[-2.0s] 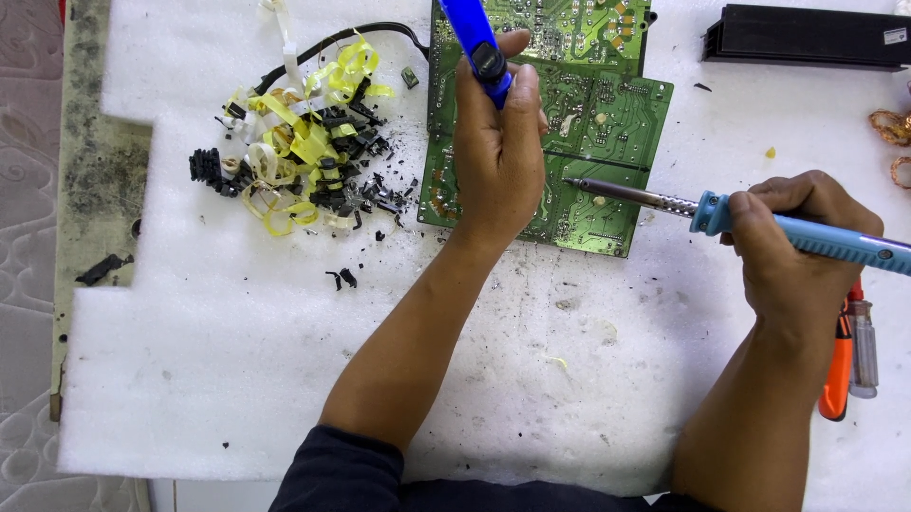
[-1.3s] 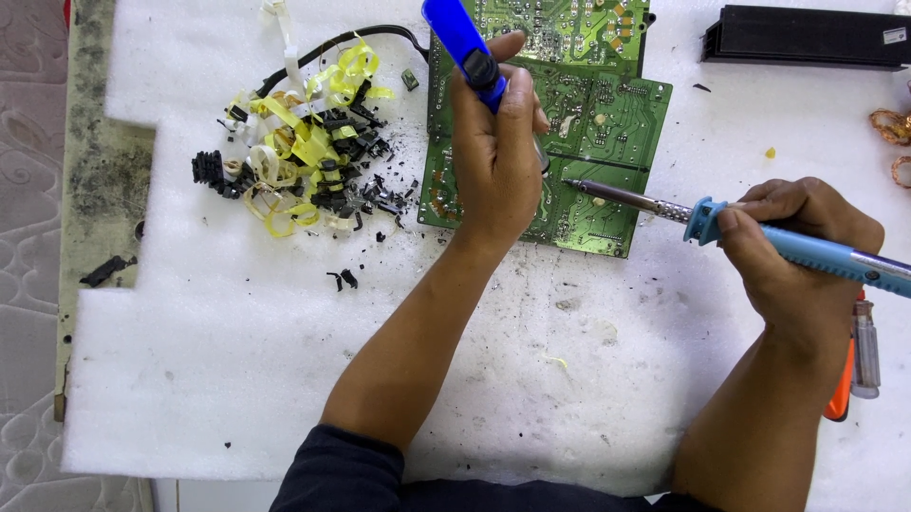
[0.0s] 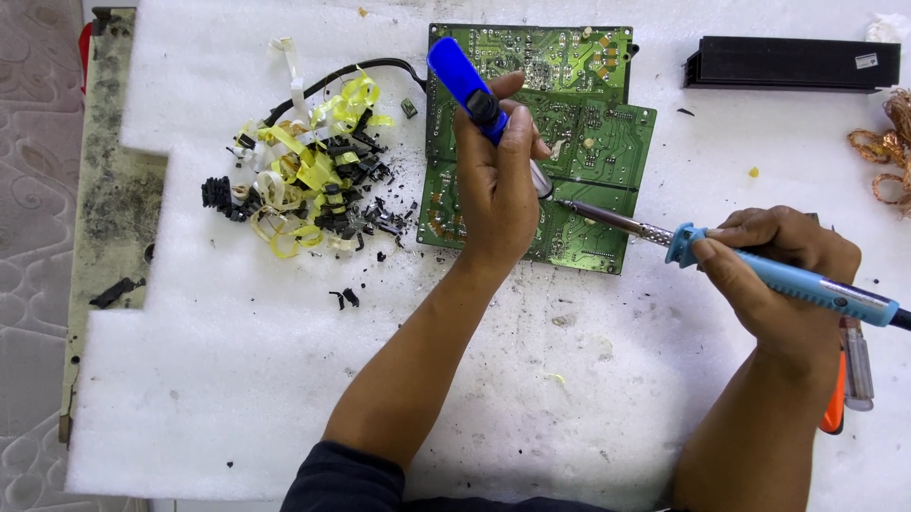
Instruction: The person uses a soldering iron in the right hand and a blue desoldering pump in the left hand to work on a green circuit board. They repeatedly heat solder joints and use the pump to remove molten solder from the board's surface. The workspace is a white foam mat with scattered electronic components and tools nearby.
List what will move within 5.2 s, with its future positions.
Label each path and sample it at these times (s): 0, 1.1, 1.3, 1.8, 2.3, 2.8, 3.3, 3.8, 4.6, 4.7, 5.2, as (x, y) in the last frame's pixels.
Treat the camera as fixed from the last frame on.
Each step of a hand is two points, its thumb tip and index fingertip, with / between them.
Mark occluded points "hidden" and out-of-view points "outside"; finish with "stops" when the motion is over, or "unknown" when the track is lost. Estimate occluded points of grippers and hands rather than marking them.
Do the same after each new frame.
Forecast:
light blue soldering iron: (732, 259) (731, 261) (729, 260) (727, 263) (727, 264) (723, 266) (734, 248) (818, 201) (791, 186) (794, 182) (795, 164)
blue desoldering pump: (490, 119) (493, 122) (494, 121) (494, 122) (496, 122) (496, 126) (502, 129) (476, 134) (449, 112) (442, 107) (431, 81)
left hand: (517, 119)/(520, 83) (521, 121)/(522, 87) (522, 121)/(523, 87) (522, 123)/(523, 87) (524, 124)/(524, 89) (523, 125)/(524, 89) (525, 127)/(528, 93) (416, 129)/(518, 146) (429, 83)/(455, 39) (431, 86)/(445, 36) (443, 70)/(428, 13)
right hand: (695, 243)/(719, 245) (692, 255)/(715, 239) (694, 257)/(717, 242) (691, 260)/(716, 244) (689, 267)/(722, 250) (686, 268)/(715, 248) (698, 238)/(717, 234) (800, 174)/(794, 175) (774, 175)/(774, 160) (771, 173)/(777, 154) (803, 163)/(794, 160)

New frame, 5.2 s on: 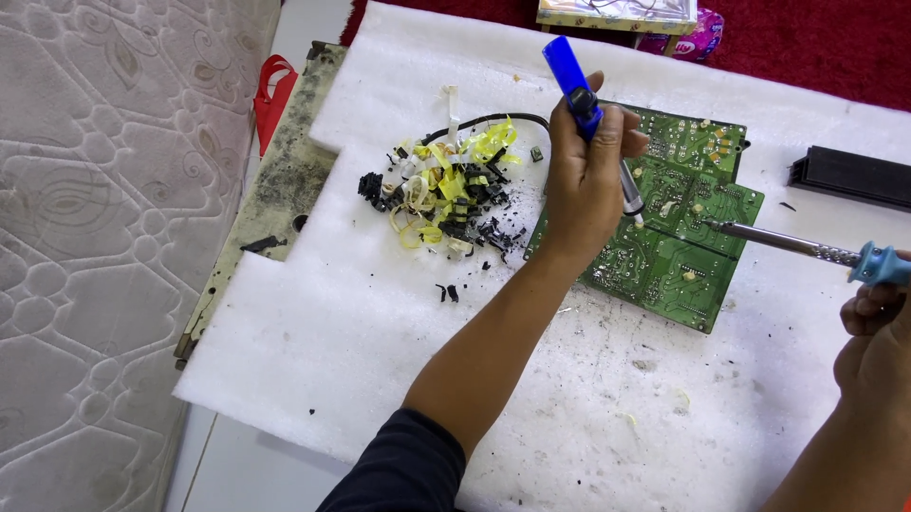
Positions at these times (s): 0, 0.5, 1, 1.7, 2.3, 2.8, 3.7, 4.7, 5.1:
light blue soldering iron: (897, 269) (878, 271) (902, 287) (863, 281) (875, 277) (860, 276) (840, 276) stops
blue desoldering pump: (591, 125) (593, 160) (607, 138) (627, 155) (604, 170) (618, 140) (621, 153) (620, 153) (626, 158)
left hand: (609, 116)/(600, 78) (572, 134)/(618, 182) (630, 128)/(644, 114) (664, 155)/(663, 143) (625, 175)/(609, 161) (642, 139)/(645, 105) (646, 151)/(646, 120) (646, 149)/(649, 120) (654, 156)/(655, 128)
right hand: (906, 269)/(897, 266) (893, 274)/(881, 263) outside/(881, 276) (855, 265)/(844, 270) (877, 260)/(859, 267) (863, 253)/(843, 263) (843, 254)/(826, 264) (840, 254)/(824, 263) (826, 254)/(825, 263)

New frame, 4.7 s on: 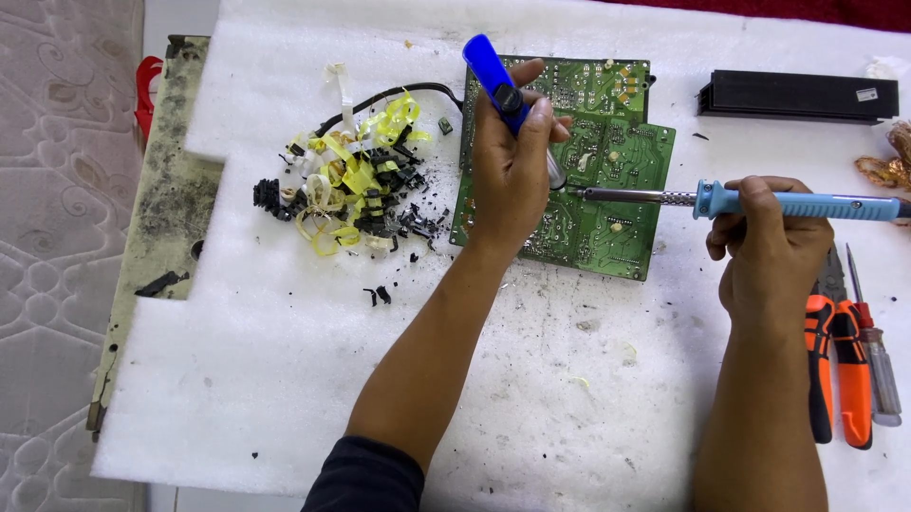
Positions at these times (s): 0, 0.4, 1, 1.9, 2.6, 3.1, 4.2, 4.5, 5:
light blue soldering iron: (752, 202) (748, 205) (741, 214) (778, 204) (758, 205) (753, 205) (747, 212) (745, 211) (741, 216)
blue desoldering pump: (515, 114) (522, 119) (527, 121) (527, 122) (481, 120) (488, 122) (507, 129) stops
left hand: (540, 106)/(538, 72) (549, 112)/(545, 80) (555, 116)/(551, 81) (558, 116)/(555, 84) (472, 99)/(477, 60) (492, 107)/(496, 76) (529, 124)/(521, 88) stops
right hand: (749, 181)/(736, 193) (736, 183)/(737, 192) (723, 189)/(724, 201) (772, 176)/(755, 193) (749, 180)/(734, 193) (746, 181)/(732, 194) (730, 186)/(730, 196) (729, 188)/(729, 197) (725, 200)/(727, 201)

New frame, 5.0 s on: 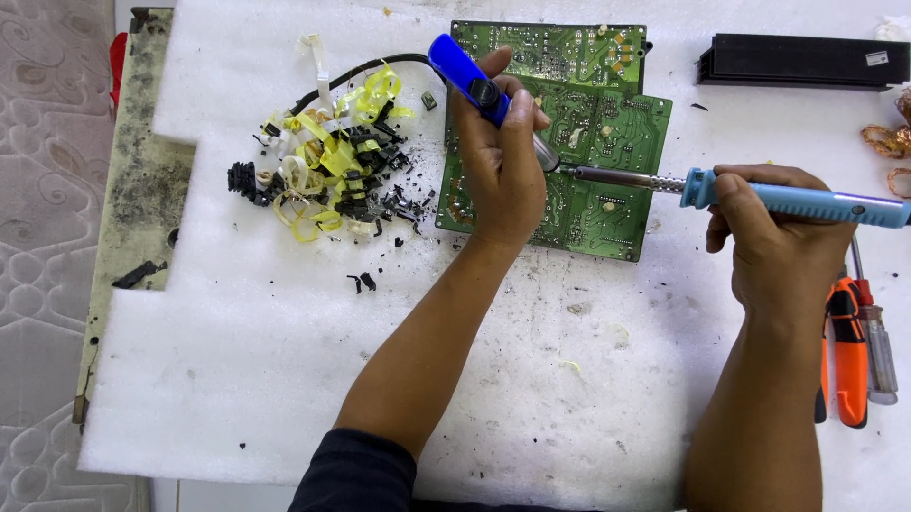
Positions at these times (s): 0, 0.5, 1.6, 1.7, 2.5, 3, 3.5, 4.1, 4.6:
light blue soldering iron: (740, 193) (771, 184) (751, 185) (750, 188) (736, 206) (728, 212) (740, 197) (769, 186) (757, 185)
blue desoldering pump: (495, 107) (495, 95) (469, 95) (476, 93) (479, 90) (478, 94) (483, 94) (494, 97) (450, 95)
left hand: (518, 100)/(506, 60) (523, 91)/(517, 50) (496, 86)/(486, 51) (504, 86)/(491, 48) (503, 84)/(483, 38) (501, 83)/(480, 40) (509, 84)/(486, 41) (522, 88)/(506, 44) (439, 67)/(457, 44)
right hand: (724, 176)/(725, 177) (763, 158)/(751, 169) (741, 161)/(731, 171) (734, 166)/(734, 174) (711, 197)/(716, 181) (700, 208)/(709, 188) (729, 186)/(729, 178) (765, 161)/(749, 168) (754, 159)/(739, 169)

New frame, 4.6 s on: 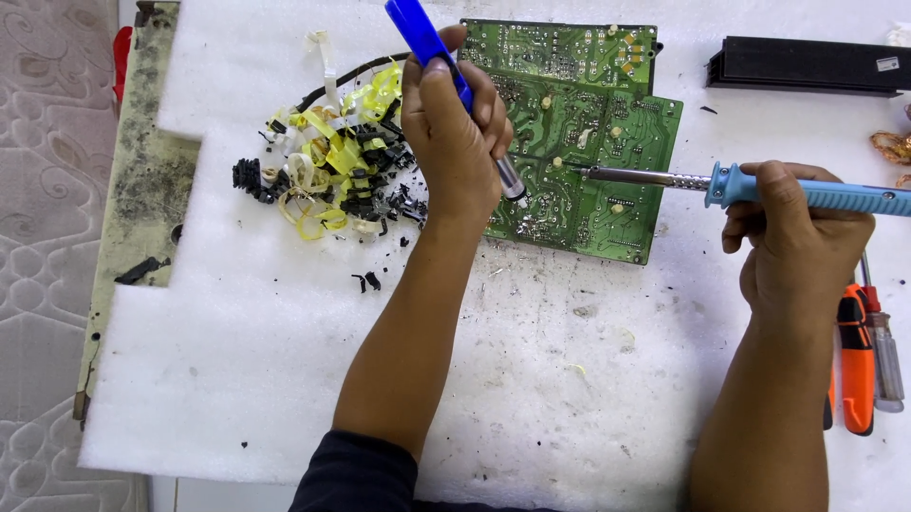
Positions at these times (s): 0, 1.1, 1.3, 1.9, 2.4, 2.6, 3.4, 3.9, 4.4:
light blue soldering iron: (769, 189) (751, 201) (746, 207) (746, 208) (788, 192) (797, 191) (801, 188) (839, 133) (839, 187)
blue desoldering pump: (460, 94) (487, 101) (492, 100) (495, 105) (507, 108) (518, 107) (498, 99) (454, 41) (405, 61)
left hand: (450, 65)/(468, 42) (512, 91)/(507, 59) (519, 94)/(513, 59) (522, 101)/(510, 61) (534, 105)/(520, 65) (545, 103)/(531, 61) (507, 102)/(490, 50) (481, 25)/outside (434, 53)/outside
right hand: (766, 163)/(750, 173) (739, 184)/(736, 179) (729, 196)/(734, 185) (722, 202)/(726, 187) (778, 168)/(769, 172) (789, 167)/(777, 170) (805, 166)/(784, 173) (802, 130)/(810, 109) (846, 166)/(808, 173)

